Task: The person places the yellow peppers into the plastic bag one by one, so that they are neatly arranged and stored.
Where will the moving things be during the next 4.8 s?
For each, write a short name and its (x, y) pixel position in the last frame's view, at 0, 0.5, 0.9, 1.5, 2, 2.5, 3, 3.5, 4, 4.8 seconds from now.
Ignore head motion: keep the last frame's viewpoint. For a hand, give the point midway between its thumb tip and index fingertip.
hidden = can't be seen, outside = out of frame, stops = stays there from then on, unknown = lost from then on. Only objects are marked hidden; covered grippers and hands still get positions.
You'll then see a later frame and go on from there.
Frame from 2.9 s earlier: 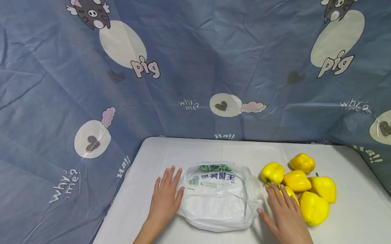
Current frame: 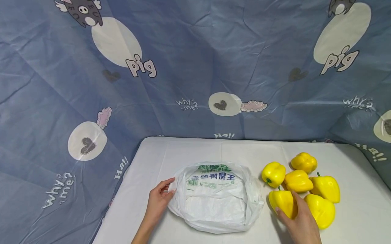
yellow bell pepper: (282, 203) (283, 202) (283, 199) (276, 194) (269, 192) (264, 189) (254, 188) (241, 191) (234, 191) (225, 190)
right hand: (280, 200) (281, 200) (282, 197) (274, 193) (268, 190) (264, 189) (254, 187) (242, 189) (234, 189) (224, 186)

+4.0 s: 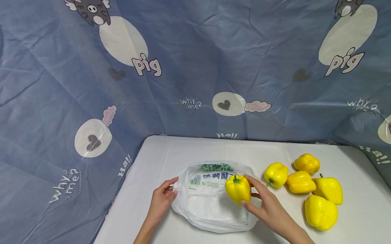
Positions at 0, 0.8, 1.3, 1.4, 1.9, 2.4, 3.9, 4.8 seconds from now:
yellow bell pepper: (238, 189) (230, 188) (224, 185) (223, 185) (220, 182) (217, 180) (204, 178) (200, 176)
right hand: (237, 188) (227, 185) (222, 181) (220, 180) (216, 177) (214, 176) (200, 174) (198, 171)

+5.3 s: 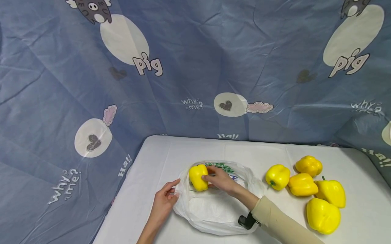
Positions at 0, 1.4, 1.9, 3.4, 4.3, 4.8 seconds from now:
right hand: (199, 173) (209, 172) (211, 175) (237, 186) (260, 191) (271, 196)

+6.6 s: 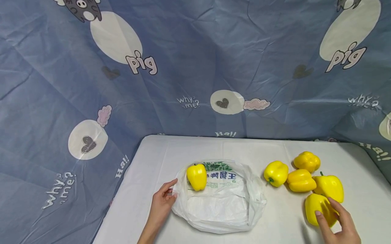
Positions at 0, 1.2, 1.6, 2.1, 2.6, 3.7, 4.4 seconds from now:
yellow bell pepper: (321, 210) (321, 209) (320, 208) (319, 209) (318, 209) (304, 204) (293, 197)
right hand: (321, 205) (326, 206) (322, 204) (321, 204) (321, 204) (308, 198) (296, 189)

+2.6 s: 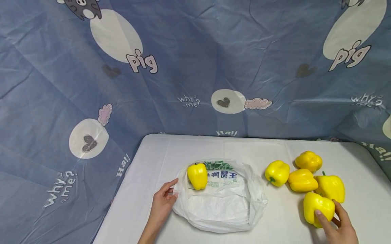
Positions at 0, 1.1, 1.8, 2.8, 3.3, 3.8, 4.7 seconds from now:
yellow bell pepper: (319, 209) (306, 205) (295, 197) (271, 192) (266, 189) (261, 186) (243, 185)
right hand: (323, 205) (309, 198) (298, 189) (271, 184) (265, 180) (259, 179) (240, 178)

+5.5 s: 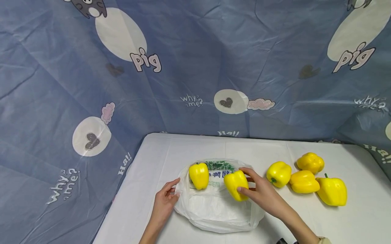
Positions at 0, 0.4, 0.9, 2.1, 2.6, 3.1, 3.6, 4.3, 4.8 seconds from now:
yellow bell pepper: (236, 185) (234, 184) (229, 184) (221, 177) stops
right hand: (233, 179) (230, 177) (225, 176) (219, 170) (217, 169) (218, 169) (218, 170) (223, 171) (224, 176)

